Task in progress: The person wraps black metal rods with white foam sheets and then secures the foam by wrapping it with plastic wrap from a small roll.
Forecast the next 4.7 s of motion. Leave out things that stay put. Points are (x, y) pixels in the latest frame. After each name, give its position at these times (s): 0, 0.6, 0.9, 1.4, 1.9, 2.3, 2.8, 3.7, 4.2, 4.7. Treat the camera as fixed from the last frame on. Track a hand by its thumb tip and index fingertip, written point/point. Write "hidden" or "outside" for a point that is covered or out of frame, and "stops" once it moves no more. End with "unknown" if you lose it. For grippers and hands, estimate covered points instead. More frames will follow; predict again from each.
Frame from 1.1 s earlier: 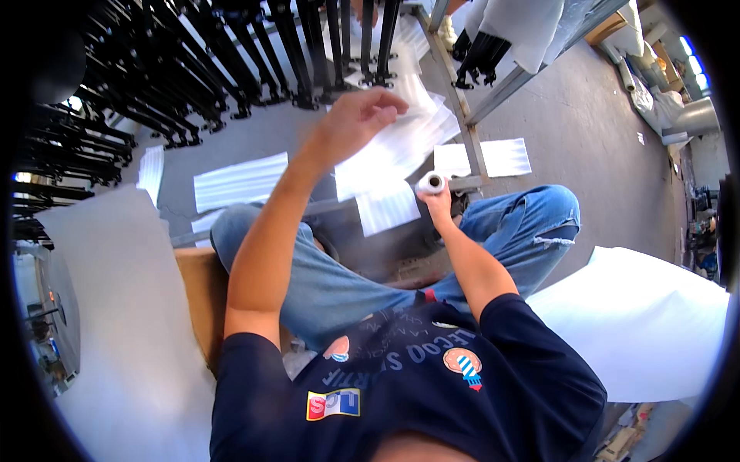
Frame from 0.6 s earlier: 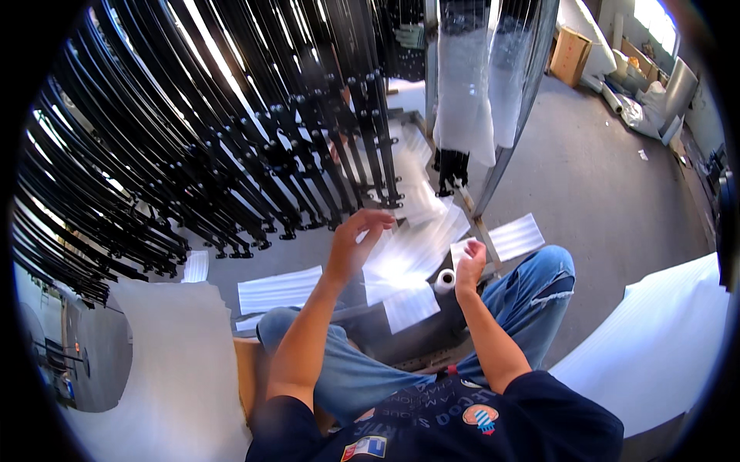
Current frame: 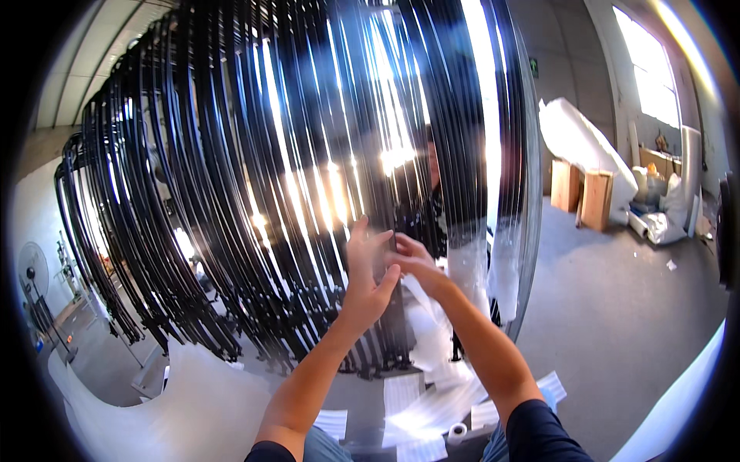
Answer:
bunch of black metal rods: (385, 231) (406, 207) (408, 211) (412, 223) (424, 231) (431, 319) (426, 264) (422, 264) (424, 270) (422, 274)
left hand: (396, 268)/(385, 232) (402, 232)/(394, 228) (407, 231)/(400, 231) (410, 240)/(404, 232) (413, 237)/(403, 235) (418, 262)/(420, 251) (414, 286)/(408, 278) (399, 293)/(389, 283) (411, 320)/(412, 302) (411, 326)/(415, 304)
right hand: (385, 256)/(385, 245) (403, 259)/(404, 240) (404, 257)/(408, 248) (406, 263)/(411, 251) (410, 256)/(414, 258) (422, 262)/(418, 258) (411, 270)/(411, 274) (410, 282)/(411, 290) (415, 282)/(416, 291) (414, 284)/(418, 293)

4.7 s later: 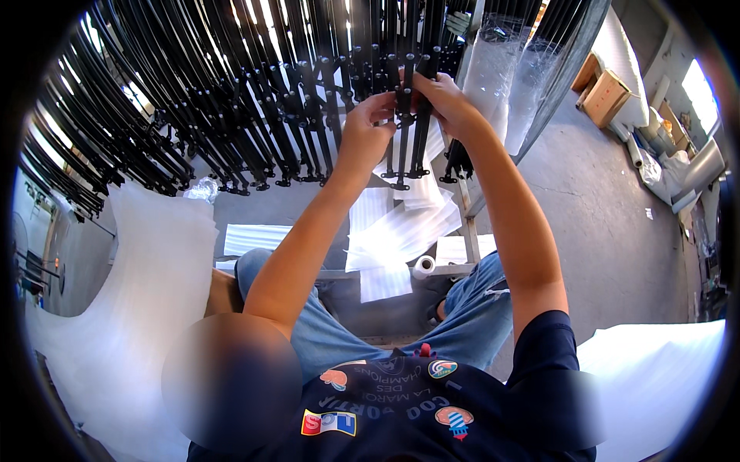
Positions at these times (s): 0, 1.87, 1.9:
left hand: (392, 126)/(401, 100) (396, 109)/(398, 94) (397, 108)/(400, 94)
right hand: (403, 75)/(406, 89) (416, 91)/(408, 84) (415, 96)/(410, 85)

